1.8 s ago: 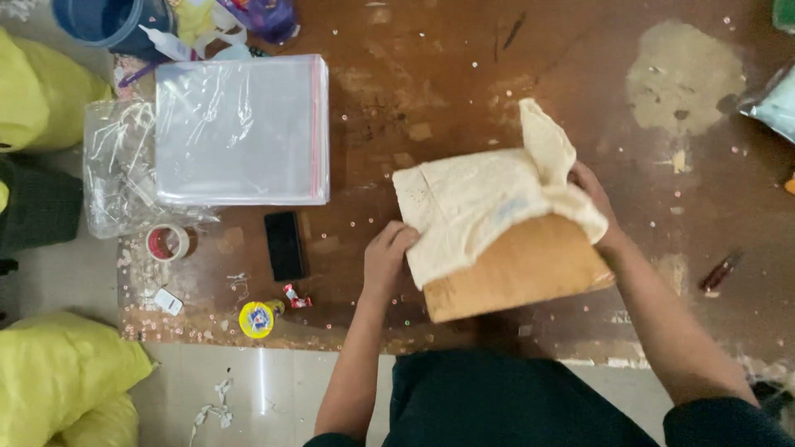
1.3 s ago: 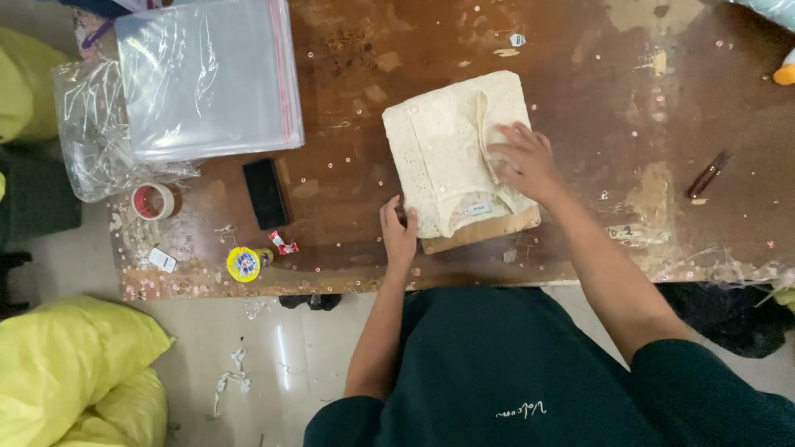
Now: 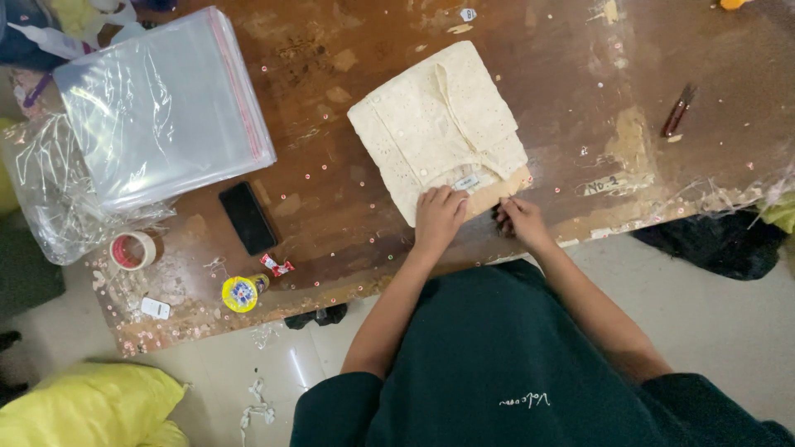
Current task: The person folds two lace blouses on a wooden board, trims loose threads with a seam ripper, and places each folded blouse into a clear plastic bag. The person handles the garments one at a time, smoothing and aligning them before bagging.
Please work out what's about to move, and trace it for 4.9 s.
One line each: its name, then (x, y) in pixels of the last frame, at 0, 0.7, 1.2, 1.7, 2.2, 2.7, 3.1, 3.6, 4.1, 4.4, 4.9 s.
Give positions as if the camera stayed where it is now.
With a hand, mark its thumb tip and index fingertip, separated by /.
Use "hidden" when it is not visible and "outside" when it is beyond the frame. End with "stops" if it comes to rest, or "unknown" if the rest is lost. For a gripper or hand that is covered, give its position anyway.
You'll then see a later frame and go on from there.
red-handled thread snips: (678, 110) (678, 110) (653, 106) (578, 174) (489, 202) (486, 203) (489, 202) (534, 202) (591, 164) (585, 164) (585, 162)
left hand: (464, 204)/(464, 197) (480, 205)/(479, 201) (483, 211)/(483, 207) (488, 215)/(486, 212) (482, 217)/(480, 219) (478, 221)/(477, 224) (480, 226)/(479, 227) (446, 215)/(443, 204) (435, 199)/(432, 198) (428, 215)/(431, 202) (438, 219)/(435, 217)
right hand: (503, 201)/(498, 213) (566, 169)/(571, 168) (655, 126)/(668, 124) (573, 182)/(578, 177) (478, 203)/(487, 213) (478, 200)/(490, 210) (478, 200)/(489, 207) (523, 201)/(529, 208) (586, 167)/(594, 168) stops

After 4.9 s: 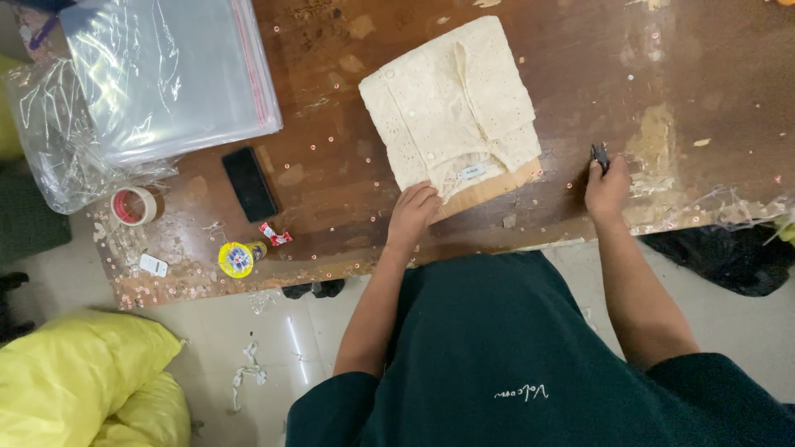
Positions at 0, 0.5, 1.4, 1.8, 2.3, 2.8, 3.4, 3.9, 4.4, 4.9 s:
wooden folding board: (487, 190) (487, 190) (487, 190) (487, 190) (487, 190) (487, 190) (487, 190) (525, 205) (688, 167) (728, 115)
red-handled thread snips: (600, 159) (538, 167) (461, 183) (602, 159) (609, 146) stops
left hand: (441, 203)/(438, 201) (416, 184)/(417, 185) (400, 179)/(402, 179) (417, 205)/(413, 195) (443, 204)/(440, 207) (441, 193)/(437, 192) (443, 144)/(441, 131) (449, 110)/(443, 83) (346, 163)/(315, 153) (459, 50)/(448, 43)
right hand: (597, 164)/(605, 165) (530, 168)/(534, 162) (456, 189)/(461, 178) (595, 168)/(609, 158) (539, 191)/(541, 192) (490, 207)/(492, 209) (515, 207)/(512, 209) (567, 240)/(561, 242) (717, 231)/(709, 221) (606, 156)/(626, 160)

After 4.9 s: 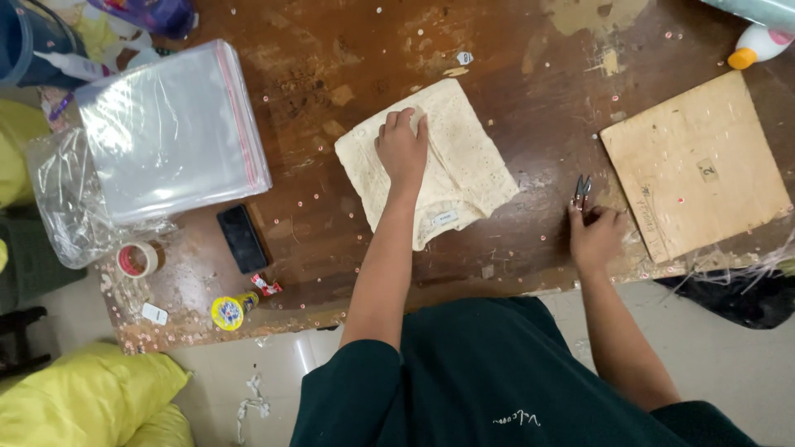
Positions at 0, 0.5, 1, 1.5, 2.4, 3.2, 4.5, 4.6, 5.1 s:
cream buttoned lace blouse: (429, 161) (424, 162) (417, 155) (415, 155) (422, 225) (401, 205) (429, 206) (463, 213) (594, 254)
red-handled thread snips: (581, 196) (529, 120) (454, 105) (479, 102) (588, 140) stops
clear plastic bag: hidden hidden hidden hidden hidden hidden (302, 144) (341, 160) (393, 184)
left hand: (424, 122)/(413, 115) (410, 111)/(408, 111) (411, 90)/(408, 89) (367, 102)/(366, 96) (387, 240)/(368, 231) (374, 195)/(379, 179) (360, 201)/(356, 195) (404, 227)/(402, 224) (468, 221)/(471, 199)
right hand: (575, 208)/(595, 212) (527, 142)/(533, 130) (440, 101)/(453, 98) (467, 101)/(478, 99) (462, 211)/(477, 190) (403, 209)/(431, 193) (433, 210)/(462, 198) (466, 219)/(495, 208) (582, 260)/(608, 263)

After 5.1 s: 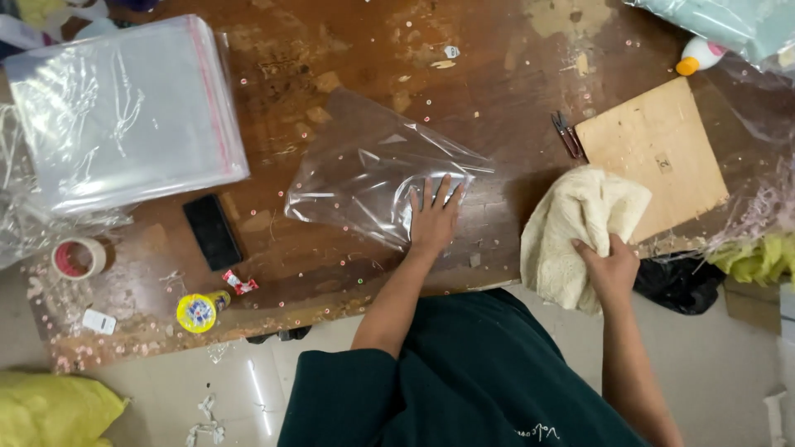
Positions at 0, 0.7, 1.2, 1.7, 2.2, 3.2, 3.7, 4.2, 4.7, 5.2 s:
cream buttoned lace blouse: (581, 233) (497, 233) (459, 187) (470, 204) (425, 195) (413, 174) (460, 156) (450, 173) (444, 177) (427, 188)
clear plastic bag: (383, 171) (424, 160) (447, 147) (464, 187) (414, 165) (402, 150) (450, 130) (439, 150) (437, 151) (423, 162)
left hand: (458, 208)/(460, 187) (469, 223)/(483, 217) (521, 283)/(532, 270) (483, 301)/(478, 284) (384, 222)/(371, 215) (390, 209)/(370, 205) (494, 198)/(485, 169) (425, 240)/(413, 229) (396, 238)/(400, 239) (382, 242)/(382, 245)
right hand: (568, 241)/(590, 243) (486, 243)/(493, 223) (466, 212)/(474, 196) (463, 205)/(474, 184) (428, 216)/(446, 180) (403, 250)/(396, 220) (456, 204)/(454, 201) (536, 189)/(537, 180) (515, 207)/(514, 207) (492, 225)/(493, 224)

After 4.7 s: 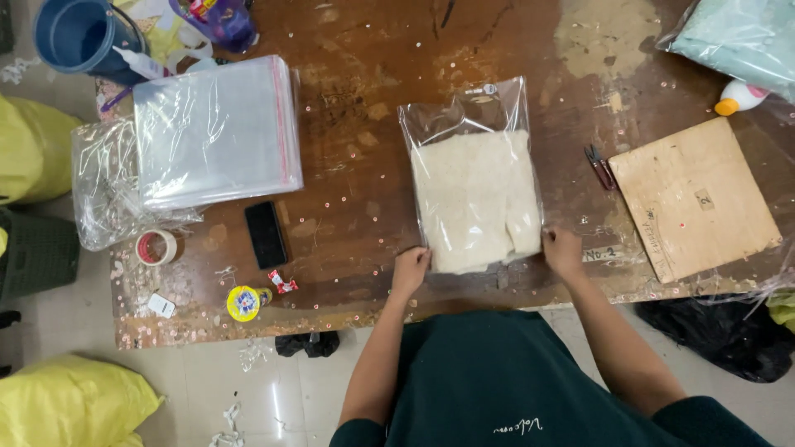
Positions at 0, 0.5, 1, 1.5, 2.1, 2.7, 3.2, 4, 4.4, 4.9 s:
cream buttoned lace blouse: (477, 201) (460, 209) (462, 200) (465, 171) (467, 170) (467, 169) (464, 176) (465, 173) (463, 189) (465, 195)
clear plastic bag: (472, 178) (458, 185) (462, 208) (467, 181) (470, 187) (469, 181) (465, 190) (465, 174) (463, 189) (465, 195)
left hand: (428, 253)/(431, 254) (414, 254)/(414, 258) (415, 280)/(415, 284) (426, 258)/(418, 253) (428, 266)/(437, 265) (412, 244)/(419, 250) (398, 257)/(403, 233) (403, 257)/(412, 253) (409, 234)/(406, 240) (476, 259)/(481, 248)
right hand: (546, 234)/(545, 234) (521, 247)/(523, 247) (523, 280)/(520, 279) (500, 251)/(502, 243) (437, 269)/(433, 268) (515, 271)/(521, 270) (583, 276)/(569, 246) (530, 240)/(530, 238) (522, 228)/(535, 241) (492, 256)/(497, 240)

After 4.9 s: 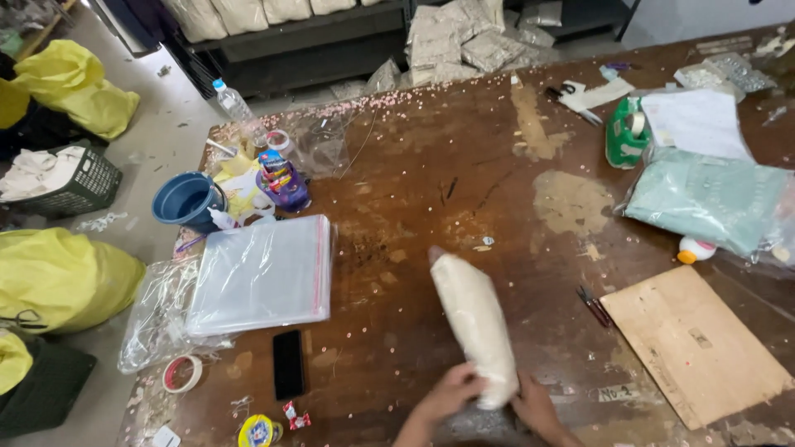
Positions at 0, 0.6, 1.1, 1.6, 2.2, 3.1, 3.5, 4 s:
cream buttoned lace blouse: (475, 325) (465, 333) (472, 320) (472, 318) (456, 261) hidden hidden hidden
clear plastic bag: (475, 325) (465, 333) (472, 320) (472, 318) (456, 261) hidden hidden hidden
left hand: (487, 381)/(492, 372) (466, 346)/(461, 327) (471, 333)/(476, 310) (472, 333)/(474, 309) (417, 344)/(420, 337) (473, 406)/(449, 364) (452, 362)/(430, 332) outside
right hand: (506, 390)/(509, 372) (476, 391)/(485, 409) (477, 334)/(478, 311) (471, 334)/(477, 307) (468, 303)/(461, 285) (495, 422)/(488, 392) (492, 446)/(507, 422) outside

